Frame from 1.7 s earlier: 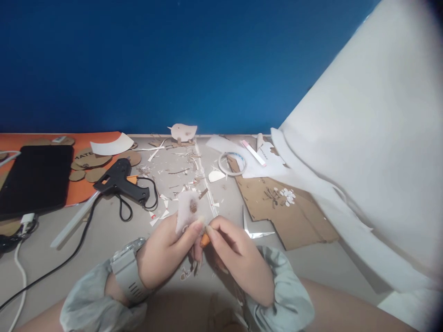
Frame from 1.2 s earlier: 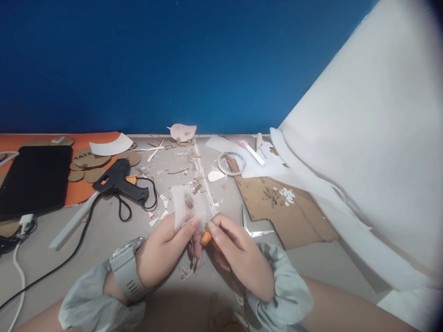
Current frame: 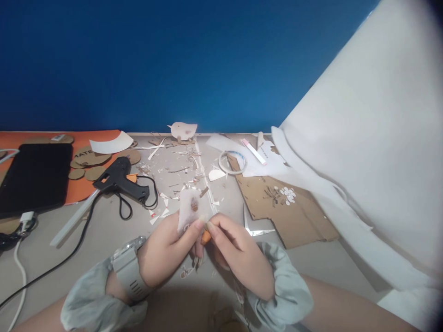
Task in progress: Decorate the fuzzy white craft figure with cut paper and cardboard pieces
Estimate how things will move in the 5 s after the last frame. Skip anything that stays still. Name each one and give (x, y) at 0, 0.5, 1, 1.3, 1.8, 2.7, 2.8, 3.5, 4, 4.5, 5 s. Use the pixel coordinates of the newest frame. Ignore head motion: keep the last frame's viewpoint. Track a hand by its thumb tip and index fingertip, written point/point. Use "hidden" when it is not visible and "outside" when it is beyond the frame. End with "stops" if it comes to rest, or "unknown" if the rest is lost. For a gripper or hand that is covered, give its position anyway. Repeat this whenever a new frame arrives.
fuzzy white craft figure: (190, 209) (191, 214) (191, 212) (191, 213) (193, 213) (192, 214) (192, 214) (191, 206) (169, 193) (163, 194) (161, 190)
black-handled scissors: (250, 231) (250, 231) (250, 231) (250, 231) (250, 231) (250, 231) (250, 231) (250, 231) (250, 231) (243, 243) (244, 198)
left hand: (204, 219)/(199, 255) (203, 223)/(196, 250) (205, 225)/(200, 259) (207, 225)/(202, 259) (206, 227)/(201, 259) (205, 226)/(205, 258) (204, 224)/(206, 256) (199, 221)/(200, 249) (191, 201)/(198, 219) (185, 200)/(193, 217) (184, 199)/(194, 206)
right hand: (210, 224)/(207, 244) (212, 226)/(211, 245) (212, 225)/(210, 244) (213, 224)/(213, 243) (213, 224)/(213, 244) (214, 229)/(215, 247) (214, 229)/(216, 247) (235, 203)/(237, 216) (258, 215)/(262, 221) (276, 264)/(276, 273) (270, 199)/(263, 196)

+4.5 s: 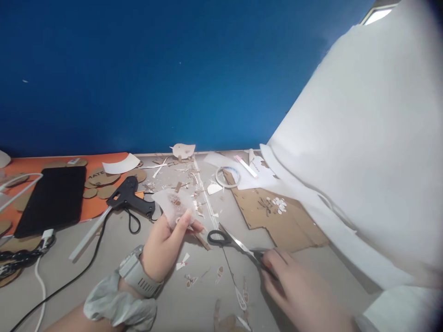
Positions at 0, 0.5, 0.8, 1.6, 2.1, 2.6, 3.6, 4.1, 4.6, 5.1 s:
fuzzy white craft figure: (173, 207) (171, 203) (171, 200) (166, 191) (171, 194) (173, 196) (176, 196) stops
black-handled scissors: (239, 245) (235, 205) (238, 180) (227, 190) (215, 205) (216, 205) (220, 201) stops
left hand: (191, 211)/(197, 226) (191, 209)/(198, 216) (187, 205)/(191, 213) (179, 198)/(184, 214) (181, 199)/(188, 213) (184, 201)/(188, 215) (190, 205)/(191, 219) (191, 204)/(191, 221) (191, 205)/(191, 224) (192, 206)/(192, 225)
right hand: (271, 267)/(271, 275) (259, 208)/(253, 206) (236, 196)/(233, 197) (232, 209)/(221, 199) (233, 218)/(228, 204) (233, 218)/(229, 205) (236, 214)/(232, 202) stops

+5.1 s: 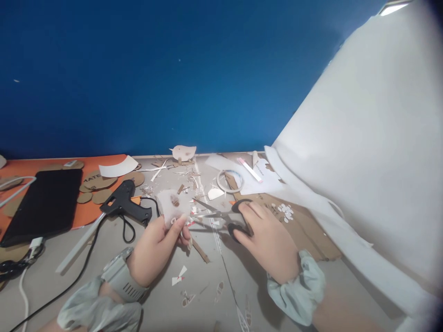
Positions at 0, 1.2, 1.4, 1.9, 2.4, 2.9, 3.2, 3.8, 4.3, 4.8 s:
fuzzy white craft figure: (174, 206) (173, 207) (173, 207) (172, 204) (164, 203) (163, 202) (164, 203) (165, 203) (166, 206) (169, 206)
black-handled scissors: (220, 214) (221, 215) (221, 215) (220, 216) (214, 219) (214, 221) (215, 221) (215, 219) (215, 221) (219, 218)
left hand: (189, 216)/(189, 237) (189, 220)/(187, 245) (189, 220)/(187, 245) (186, 214)/(187, 238) (180, 211)/(183, 233) (181, 210)/(183, 232) (182, 211)/(183, 234) (182, 212)/(185, 233) (185, 213)/(187, 233) (187, 214)/(188, 237)
right hand: (238, 225)/(235, 213) (240, 226)/(235, 214) (240, 227)/(234, 215) (238, 227)/(236, 215) (232, 232)/(233, 225) (231, 234)/(233, 229) (233, 233)/(235, 231) (231, 231)/(233, 224) (231, 233)/(232, 230) (239, 228)/(237, 223)

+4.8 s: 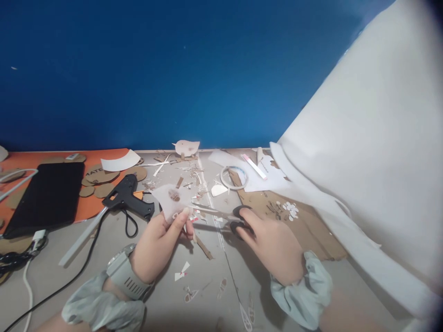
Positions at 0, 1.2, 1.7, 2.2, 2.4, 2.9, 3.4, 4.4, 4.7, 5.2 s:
fuzzy white craft figure: (172, 201) (177, 202) (179, 201) (177, 202) (178, 202) (179, 203) (179, 202) (182, 205) (183, 208) (179, 210)
left hand: (190, 210)/(192, 234) (193, 212)/(194, 236) (191, 212)/(192, 235) (194, 213)/(193, 237) (195, 213)/(194, 237) (195, 214)/(194, 239) (193, 213)/(193, 236) (198, 219)/(195, 247) (203, 222)/(195, 253) (195, 215)/(197, 228)
right hand: (243, 225)/(241, 221) (245, 222)/(243, 215) (243, 225)/(241, 217) (240, 227)/(242, 219) (243, 226)/(242, 218) (244, 226)/(245, 220) (243, 227)/(242, 219) (247, 222)/(248, 219) (251, 220)/(247, 215) (245, 223)/(243, 219)

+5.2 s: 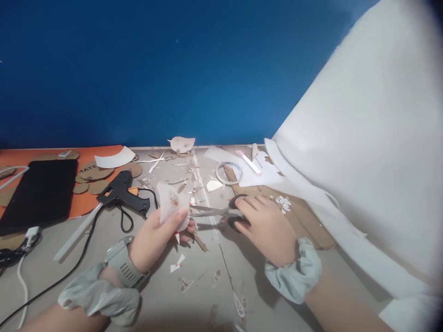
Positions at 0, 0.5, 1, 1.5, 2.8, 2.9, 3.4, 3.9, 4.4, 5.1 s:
fuzzy white craft figure: (173, 204) (170, 202) (178, 207) (168, 205) (226, 253) (239, 280) (188, 225) (177, 210) stops
black-handled scissors: (219, 211) (214, 212) (219, 212) (215, 210) (243, 211) (242, 216) (236, 215) (218, 211) stops
left hand: (189, 208)/(191, 221) (189, 208)/(187, 227) (194, 216)/(190, 238) (188, 209)/(185, 226) (193, 246)/(201, 246) (195, 260)/(205, 261) (200, 232)/(199, 253) (192, 216)/(192, 236) stops
right hand: (239, 216)/(236, 211) (232, 220)/(232, 211) (239, 218)/(237, 209) (233, 219)/(233, 209) (234, 210)/(240, 192) (228, 211)/(241, 190) (235, 210)/(243, 195) (233, 218)/(232, 207) (226, 218)/(228, 205) (229, 218)/(230, 206)

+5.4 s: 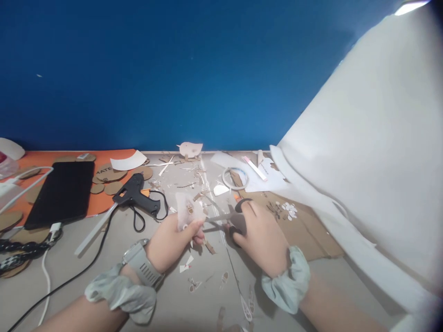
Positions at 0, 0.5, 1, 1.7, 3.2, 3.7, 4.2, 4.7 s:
left hand: (203, 219)/(202, 239) (203, 215)/(201, 234) (202, 211)/(201, 232) (199, 210)/(199, 230) (198, 207)/(200, 220) (198, 211)/(203, 221) stops

